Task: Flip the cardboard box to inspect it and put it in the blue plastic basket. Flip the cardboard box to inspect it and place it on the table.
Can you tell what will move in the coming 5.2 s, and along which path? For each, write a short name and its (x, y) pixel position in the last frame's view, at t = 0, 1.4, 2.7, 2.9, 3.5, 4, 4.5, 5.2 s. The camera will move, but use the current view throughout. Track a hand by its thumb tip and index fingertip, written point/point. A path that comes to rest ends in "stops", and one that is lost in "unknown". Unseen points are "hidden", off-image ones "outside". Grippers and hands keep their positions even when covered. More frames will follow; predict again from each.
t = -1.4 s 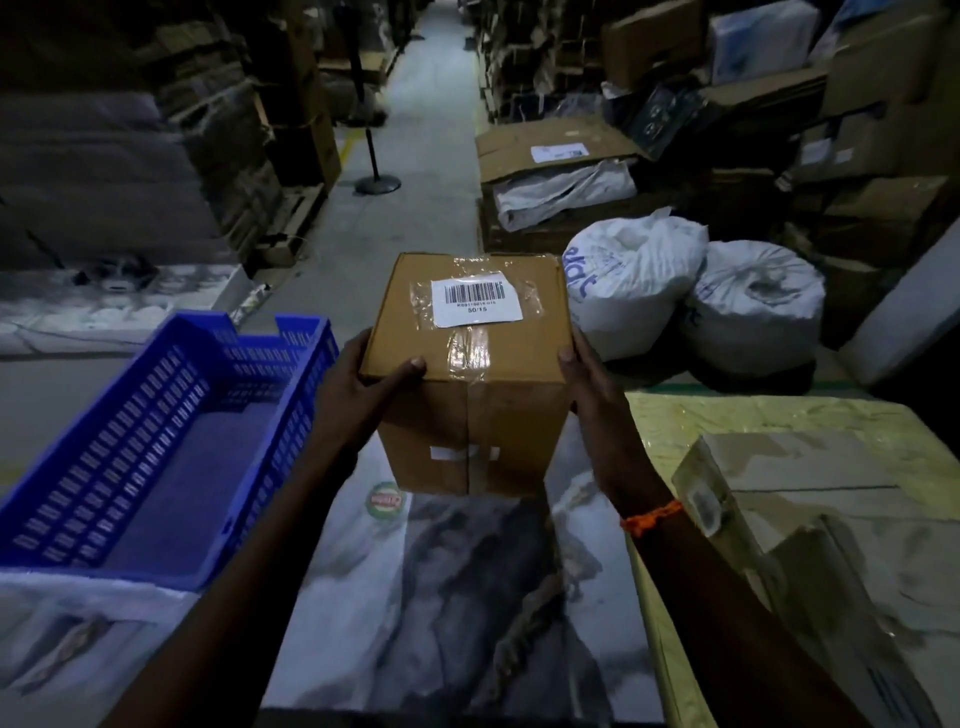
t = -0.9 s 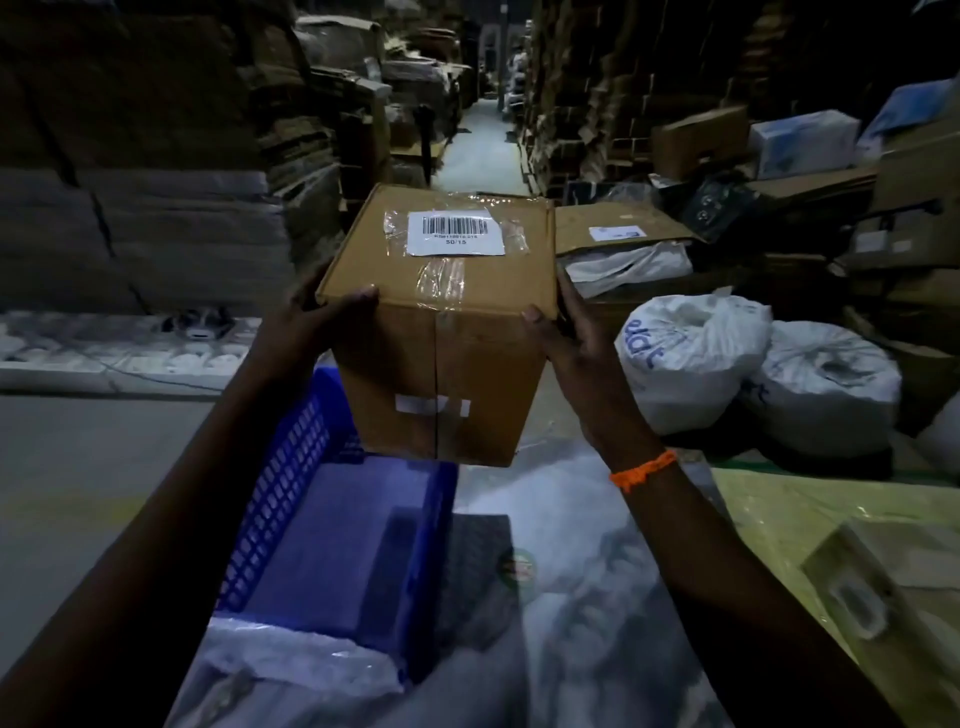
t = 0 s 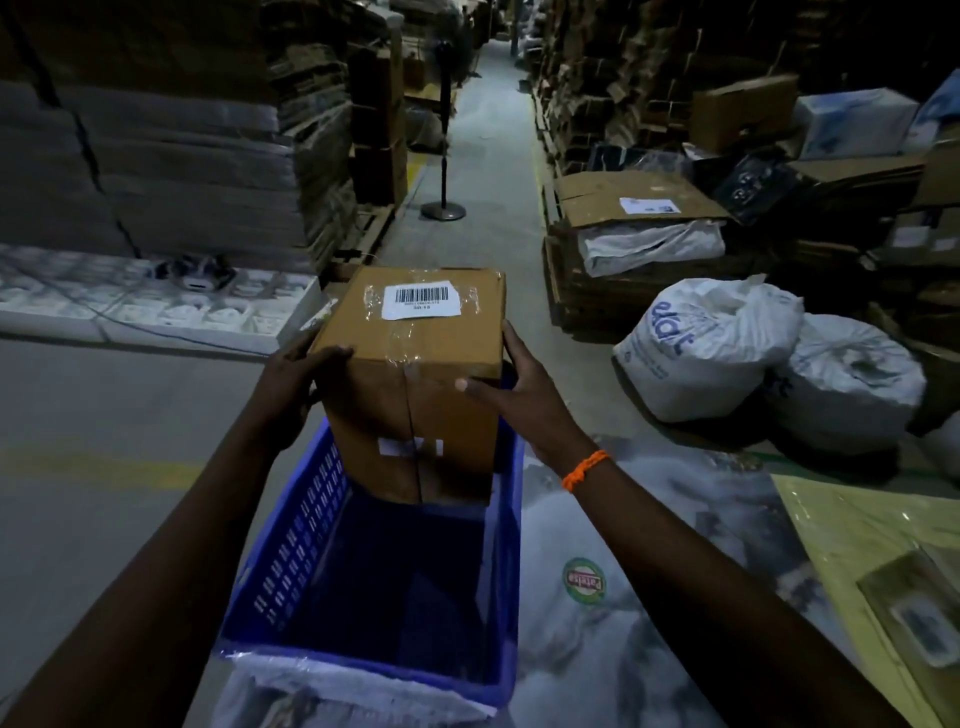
large brown cardboard box with barcode label: (415, 378) (456, 412) stops
worn beige cardboard box with brown tape and UN 3481 mark: outside outside outside outside outside outside (866, 710) outside
left hand: (353, 350)/(342, 319) (824, 553)/(840, 553) outside outside outside (879, 635)/(867, 585) outside/(689, 724) (645, 649)/(662, 666)
right hand: (455, 378)/(498, 318) (870, 609)/(900, 581) outside outside outside outside (889, 613)/(838, 623) (876, 671)/(850, 672)

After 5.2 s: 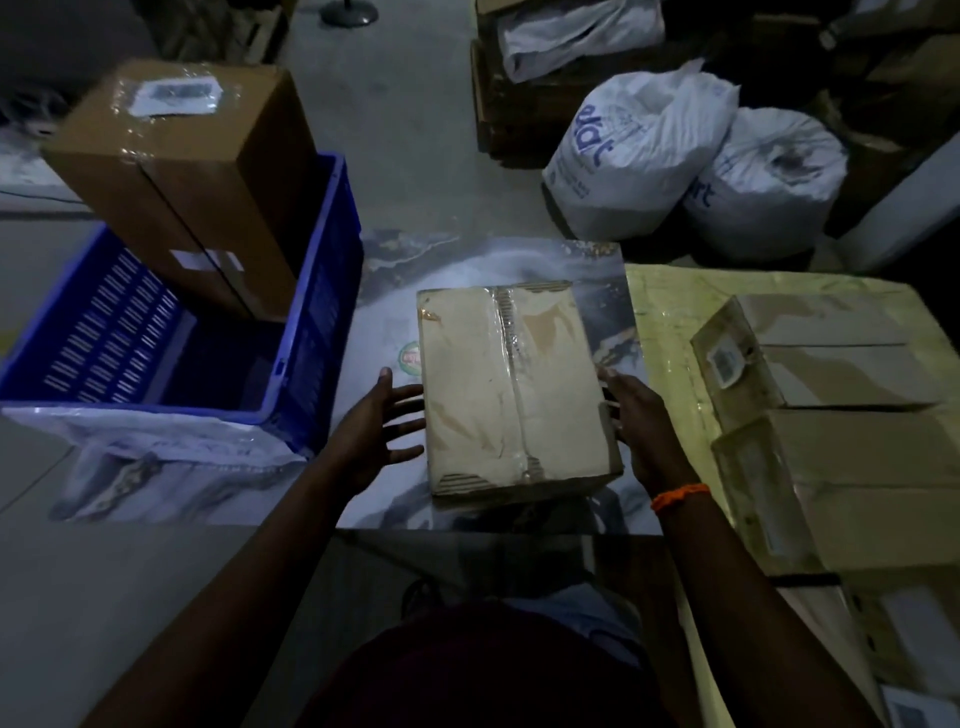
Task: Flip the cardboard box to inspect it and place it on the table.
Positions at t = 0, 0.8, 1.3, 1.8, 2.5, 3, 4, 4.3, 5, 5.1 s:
worn beige cardboard box with brown tape and UN 3481 mark: (514, 393) (526, 376) (571, 282) (570, 315) (574, 316) (567, 311) (576, 388) (566, 398) stops
left hand: (392, 370)/(424, 389) (434, 290)/(447, 314) (439, 260)/(454, 259) (418, 331)/(458, 324) (492, 258)/(478, 225) (520, 222)/(484, 212) (489, 402)/(476, 386) (485, 429)/(467, 408) (466, 289)/(458, 302) (477, 273)/(474, 304)
right hand: (606, 372)/(590, 378) (579, 277)/(562, 296) (711, 246)/(649, 249) (713, 323)/(651, 316) (636, 260)/(655, 231) (619, 222)/(632, 213) (664, 387)/(652, 382) (634, 412)/(639, 396) (614, 295)/(604, 311) (611, 285)/(600, 314)

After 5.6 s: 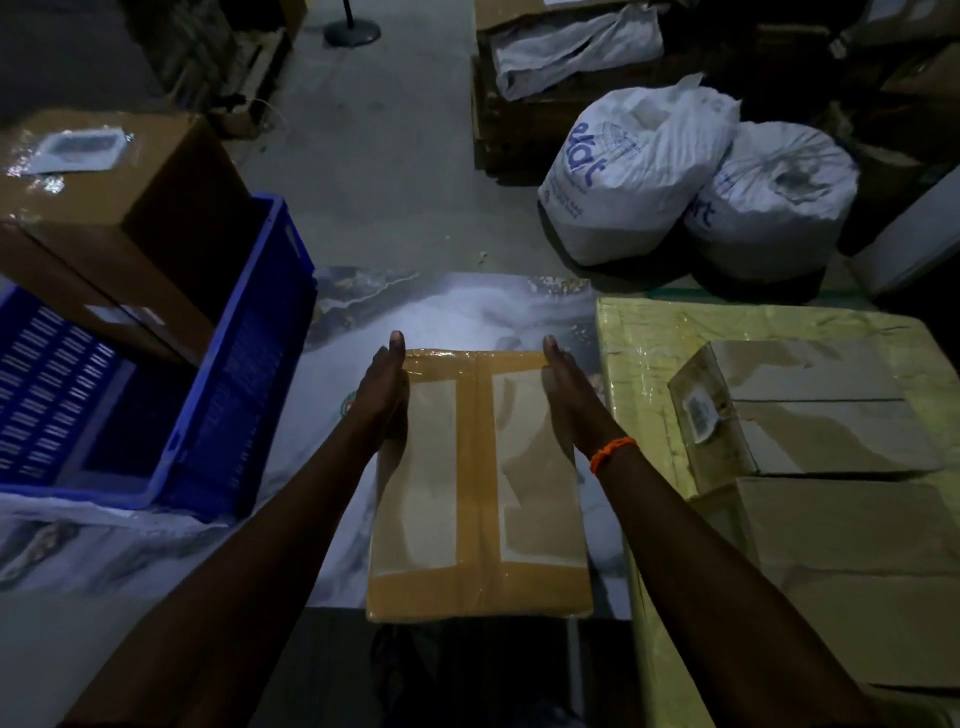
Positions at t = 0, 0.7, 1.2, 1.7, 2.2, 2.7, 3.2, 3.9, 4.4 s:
worn beige cardboard box with brown tape and UN 3481 mark: (477, 483) (489, 407) (494, 422) (491, 414) (493, 410) (494, 412) (492, 411) (500, 412) (518, 363)
left hand: (396, 337)/(409, 365) (395, 397)/(374, 345) (421, 434)/(400, 374) (476, 384)/(474, 335) (485, 392)/(476, 343) (475, 438)/(463, 379) (463, 412)/(452, 360) (443, 355)/(415, 329) (453, 350)/(381, 262)
right hand: (545, 330)/(544, 338) (606, 381)/(616, 338) (585, 403)/(621, 351) (489, 385)/(495, 334) (494, 386)/(498, 343) (497, 454)/(515, 383) (521, 399)/(533, 341) (558, 315)/(592, 291) (594, 310)/(619, 282)

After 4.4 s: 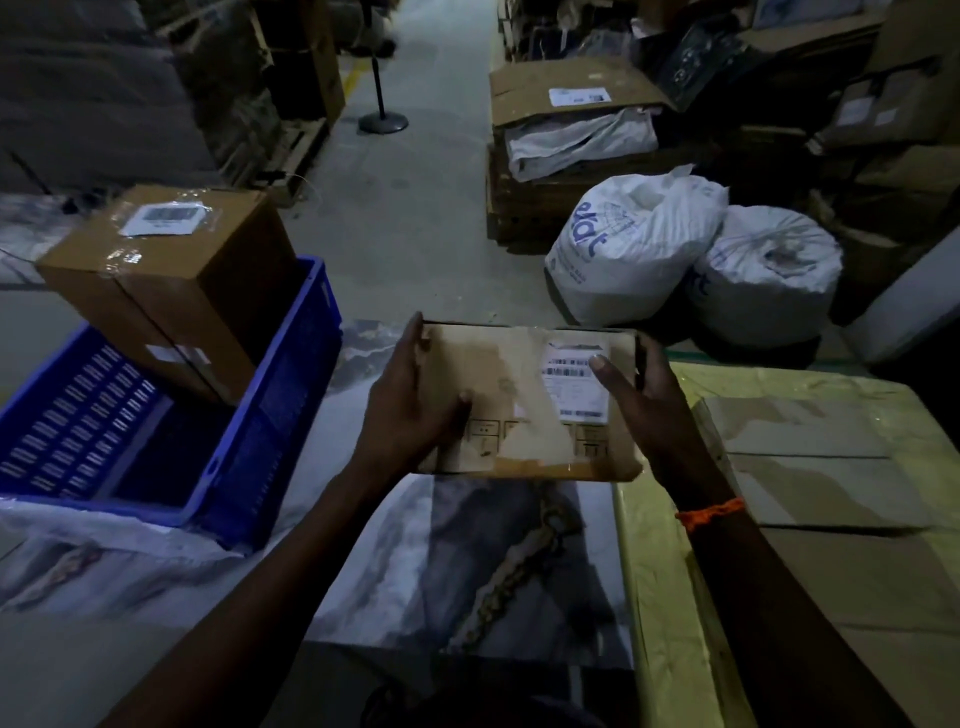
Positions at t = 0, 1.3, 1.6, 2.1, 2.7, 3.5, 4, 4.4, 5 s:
worn beige cardboard box with brown tape and UN 3481 mark: (526, 402) (491, 492) (490, 493) (489, 487) (495, 491) (511, 435) (510, 469) (508, 483) (505, 487)
left hand: (472, 388)/(414, 313) (481, 466)/(461, 429) (480, 471)/(462, 429) (475, 529)/(466, 482) (454, 480)/(422, 428) (434, 384)/(408, 352) (421, 484)/(400, 449) (456, 469)/(460, 425) (487, 479)/(488, 429)
right hand: (592, 358)/(613, 337) (493, 452)/(511, 412) (495, 456)/(510, 415) (507, 525)/(522, 474) (534, 456)/(570, 416) (586, 390)/(611, 365) (609, 486)/(630, 444) (572, 466)/(584, 422) (513, 481)/(536, 415)

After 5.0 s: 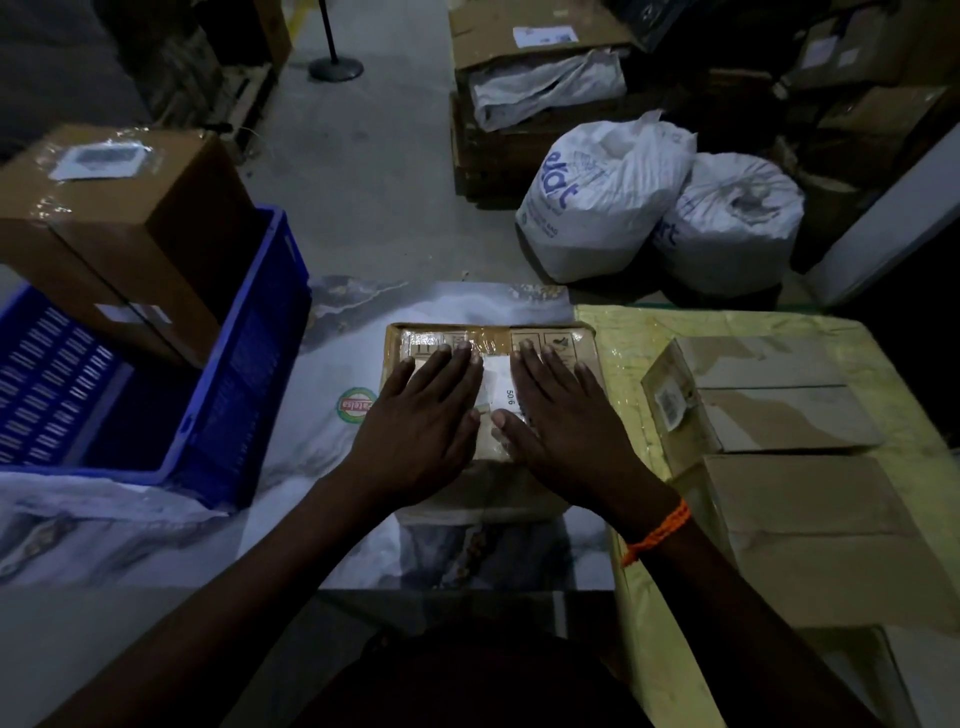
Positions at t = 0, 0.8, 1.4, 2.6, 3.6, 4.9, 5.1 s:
worn beige cardboard box with brown tape and UN 3481 mark: (489, 420) (490, 415) (491, 374) (486, 438) (487, 432) (480, 482) (478, 490)
left hand: (472, 413)/(470, 367) (455, 417)/(444, 360) (420, 370)/(403, 304) (478, 397)/(456, 361) (479, 491)/(467, 447) (362, 450)/(357, 456) (365, 441)/(370, 436)
right hand: (498, 411)/(516, 351) (543, 411)/(569, 362) (584, 312)/(594, 331) (493, 385)/(518, 350) (498, 481)/(519, 434) (533, 401)/(552, 408) (538, 421)/(549, 415)

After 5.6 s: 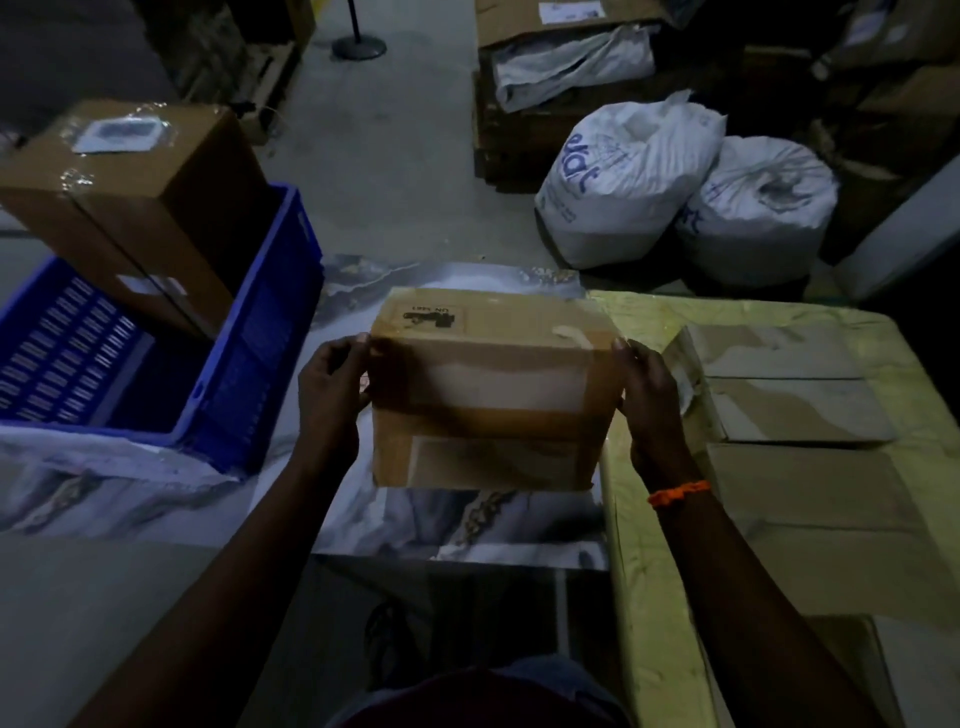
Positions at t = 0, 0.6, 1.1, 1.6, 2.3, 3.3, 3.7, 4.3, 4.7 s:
worn beige cardboard box with brown tape and UN 3481 mark: (492, 390) (484, 426) (487, 421) (494, 378) (491, 439) (485, 374) stops
left hand: (363, 341)/(371, 337) (360, 441)/(363, 427) (388, 377)/(395, 374) (382, 333)/(391, 344) (396, 385)/(389, 386) (380, 398)/(359, 378) (466, 368)/(464, 338) (448, 362)/(434, 317) (445, 362)/(428, 317)
right hand: (618, 342)/(616, 342) (599, 440)/(605, 422) (577, 373)/(587, 371) (609, 336)/(612, 349) (568, 386)/(576, 398) (580, 392)/(603, 380) (483, 363)/(501, 327) (510, 364)/(533, 314) (517, 362)/(538, 313)

